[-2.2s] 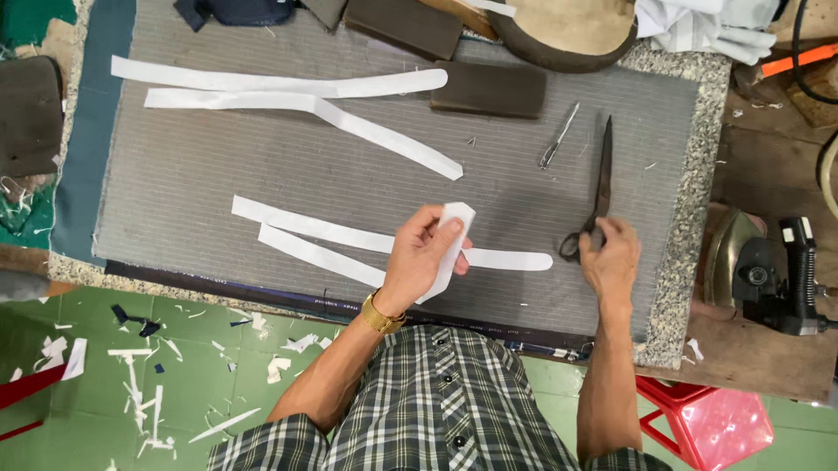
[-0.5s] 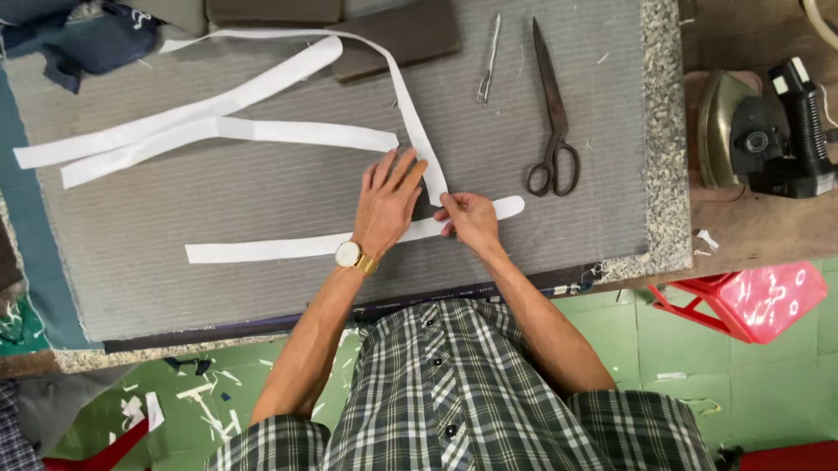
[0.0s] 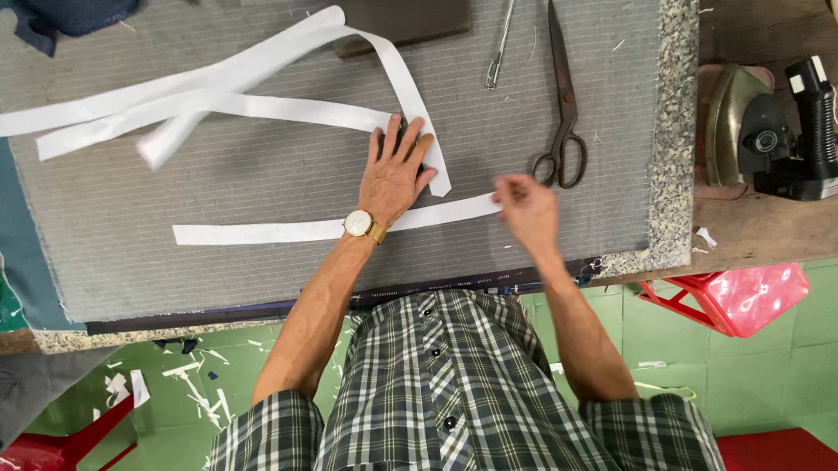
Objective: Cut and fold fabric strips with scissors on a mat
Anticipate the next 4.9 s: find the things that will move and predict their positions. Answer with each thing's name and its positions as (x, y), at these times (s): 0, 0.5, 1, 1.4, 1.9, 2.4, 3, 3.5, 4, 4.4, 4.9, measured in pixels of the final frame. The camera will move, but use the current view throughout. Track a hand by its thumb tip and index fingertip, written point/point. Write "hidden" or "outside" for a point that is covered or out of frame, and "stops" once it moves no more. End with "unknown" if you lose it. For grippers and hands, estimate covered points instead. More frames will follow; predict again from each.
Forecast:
large dark tailor's scissors: (566, 107) (569, 106) (575, 152) (495, 265) (465, 244) (461, 234) stops
white fabric strip with pointed end: (327, 31) (349, 52) (349, 52) (352, 52) stops
right hand: (497, 183)/(496, 181) (555, 174)/(560, 159) (562, 206)/(582, 167) (515, 306)/(495, 288) (473, 285)/(468, 267) (473, 278)/(466, 261) (462, 272)/(466, 258) stops

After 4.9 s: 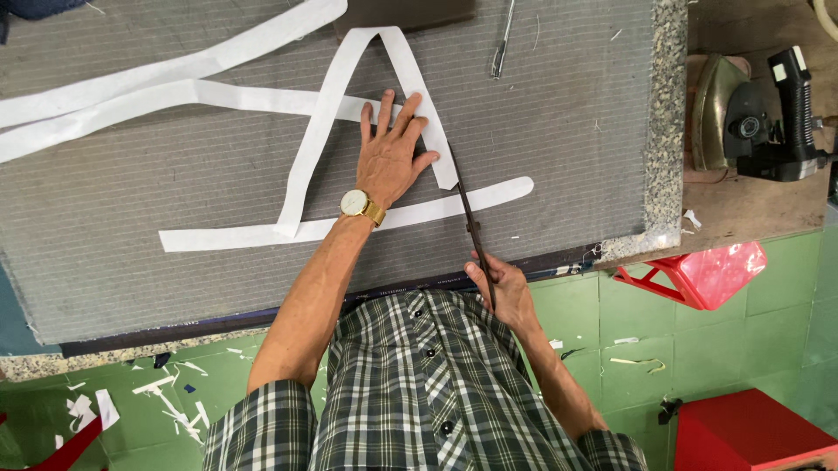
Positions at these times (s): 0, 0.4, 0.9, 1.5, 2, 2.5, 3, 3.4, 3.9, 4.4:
large dark tailor's scissors: (473, 226) (471, 225) (470, 225) (470, 224) (470, 218) (469, 209) (467, 206) (464, 200) (502, 193) (617, 111)
white fabric strip with pointed end: (357, 37) (357, 34) (357, 36) (357, 35) (357, 35) (359, 34) (356, 35) (356, 35) (358, 35) (377, 47)
left hand: (437, 151)/(422, 126) (438, 153)/(423, 122) (439, 153)/(422, 122) (438, 153)/(422, 122) (434, 144)/(419, 127) (434, 144)/(420, 127) (434, 146)/(419, 128) (433, 146)/(418, 128) (432, 146)/(418, 128) (417, 136)/(446, 105)
right hand: (469, 265)/(470, 253) (468, 267)/(470, 258) (467, 264)/(469, 255) (469, 263)/(469, 256) (469, 256)/(471, 250) (467, 246)/(467, 238) (465, 246)/(465, 239) (460, 236)/(463, 228) (480, 221)/(483, 216) (578, 157)/(597, 136)

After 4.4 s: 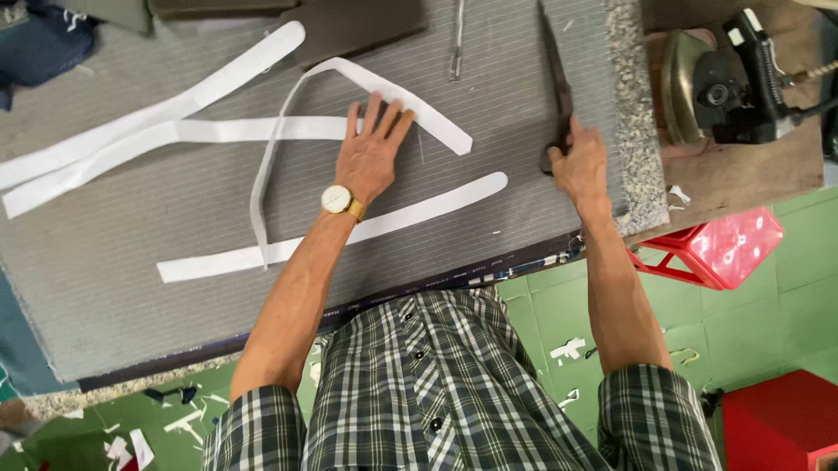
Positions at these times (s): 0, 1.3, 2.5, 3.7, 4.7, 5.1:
white fabric strip with pointed end: (325, 65) (337, 273) (224, 1) outside stops
white fabric strip with rounded end: (360, 232) (335, 236) outside outside stops
white fabric strip with rounded end: (151, 118) (151, 118) (151, 118) (241, 161) (377, 253) (411, 288)
left hand: (389, 146)/(411, 113) (432, 220)/(426, 203) (109, 58)/(110, 45) (312, 129)/(291, 116) (400, 230)/(398, 226) (419, 246)/(416, 231)
right hand: (552, 147)/(568, 124) (463, 204)/(472, 171) outside (364, 237)/(370, 210) (410, 188)/(401, 173) (426, 174)/(421, 165)

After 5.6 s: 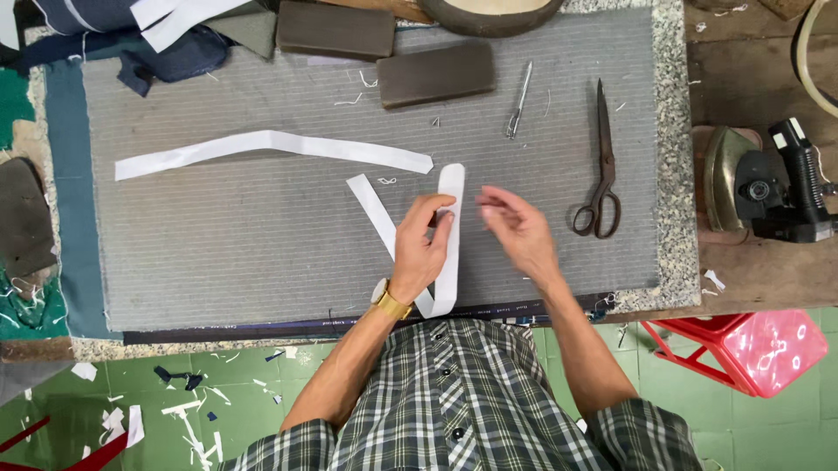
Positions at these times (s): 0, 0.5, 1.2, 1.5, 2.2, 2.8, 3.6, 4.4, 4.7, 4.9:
large dark tailor's scissors: (606, 167) (602, 167) (585, 191) (477, 249) (460, 256) (464, 255) (467, 255) (472, 247) (516, 225) (555, 208)
white fabric strip with rounded end: (436, 311) (427, 306) (425, 310) (439, 302) (445, 301) (447, 298) (450, 301) (444, 302) (435, 307) (434, 305)
left hand: (449, 212)/(453, 199) (442, 214)/(457, 196) (438, 212)/(438, 181) (425, 212)/(413, 177) (434, 215)/(422, 182) (433, 216)/(420, 184) (435, 219)/(424, 185) (436, 217)/(422, 183) (429, 217)/(400, 177) (428, 217)/(403, 179)
right hand: (487, 211)/(488, 190) (583, 223)/(580, 208) (565, 248)/(589, 212) (498, 308)/(475, 278) (473, 318)/(462, 270) (472, 316)/(469, 271) (469, 310)/(468, 268) (472, 302)/(472, 265) (504, 277)/(509, 248) (532, 249)/(534, 242)

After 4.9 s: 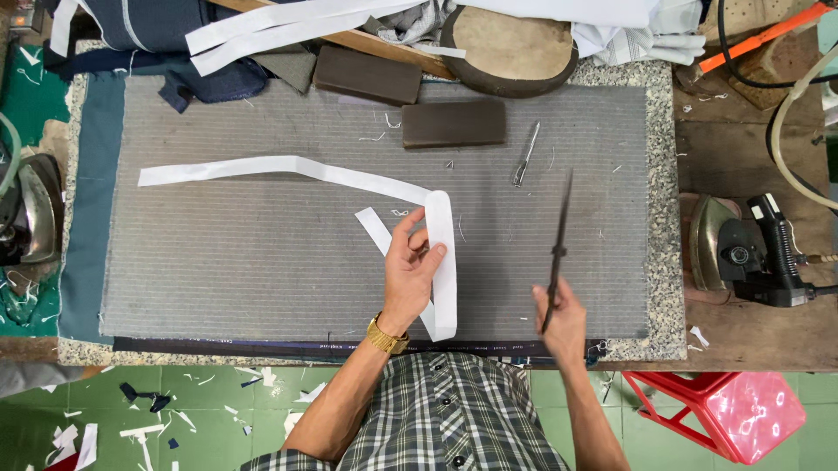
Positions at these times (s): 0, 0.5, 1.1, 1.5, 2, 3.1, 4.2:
large dark tailor's scissors: (559, 251) (592, 231) stops
white fabric strip with rounded end: (441, 334) (338, 335) (191, 286) (207, 266) (188, 256) (279, 227) (327, 298)
left hand: (443, 247)/(423, 211) (251, 244)/(230, 231) (130, 308)/(119, 308) (141, 263)/(132, 269) (128, 268)/(131, 264) (304, 243)/(308, 237) (460, 291)/(468, 279)
right hand: (534, 289)/(537, 282) (580, 269)/(597, 251) (454, 177)/(449, 168) (467, 293)/(469, 304) (402, 171)/(401, 168) (612, 177)/(614, 173) (488, 293)/(485, 272)

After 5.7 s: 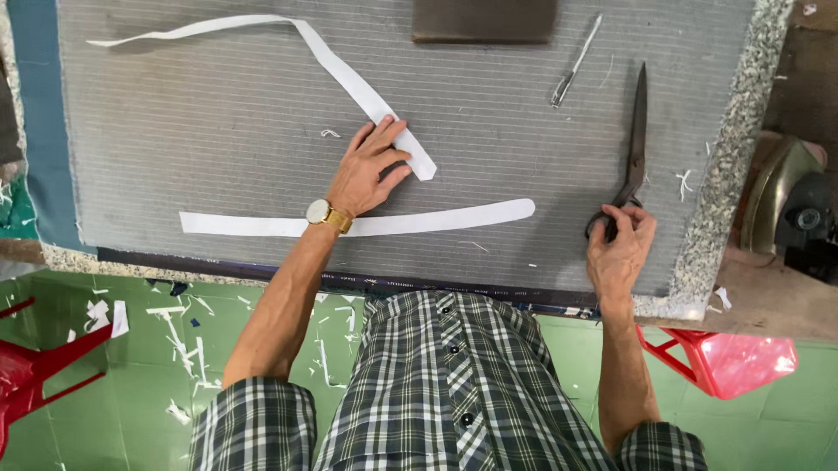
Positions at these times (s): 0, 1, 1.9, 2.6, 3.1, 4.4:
large dark tailor's scissors: (635, 166) (536, 225) (474, 223) (474, 223) (472, 226) (468, 218)
white fabric strip with pointed end: (301, 26) (308, 29) (339, 64) (339, 66) (335, 62) (333, 57)
left hand: (413, 170)/(412, 157) (417, 159)/(390, 131) stops
right hand: (600, 224)/(606, 207) (560, 275)/(532, 254) (486, 267)/(482, 245) (482, 268)/(482, 245) (479, 268)/(478, 247) (476, 255)/(472, 244)

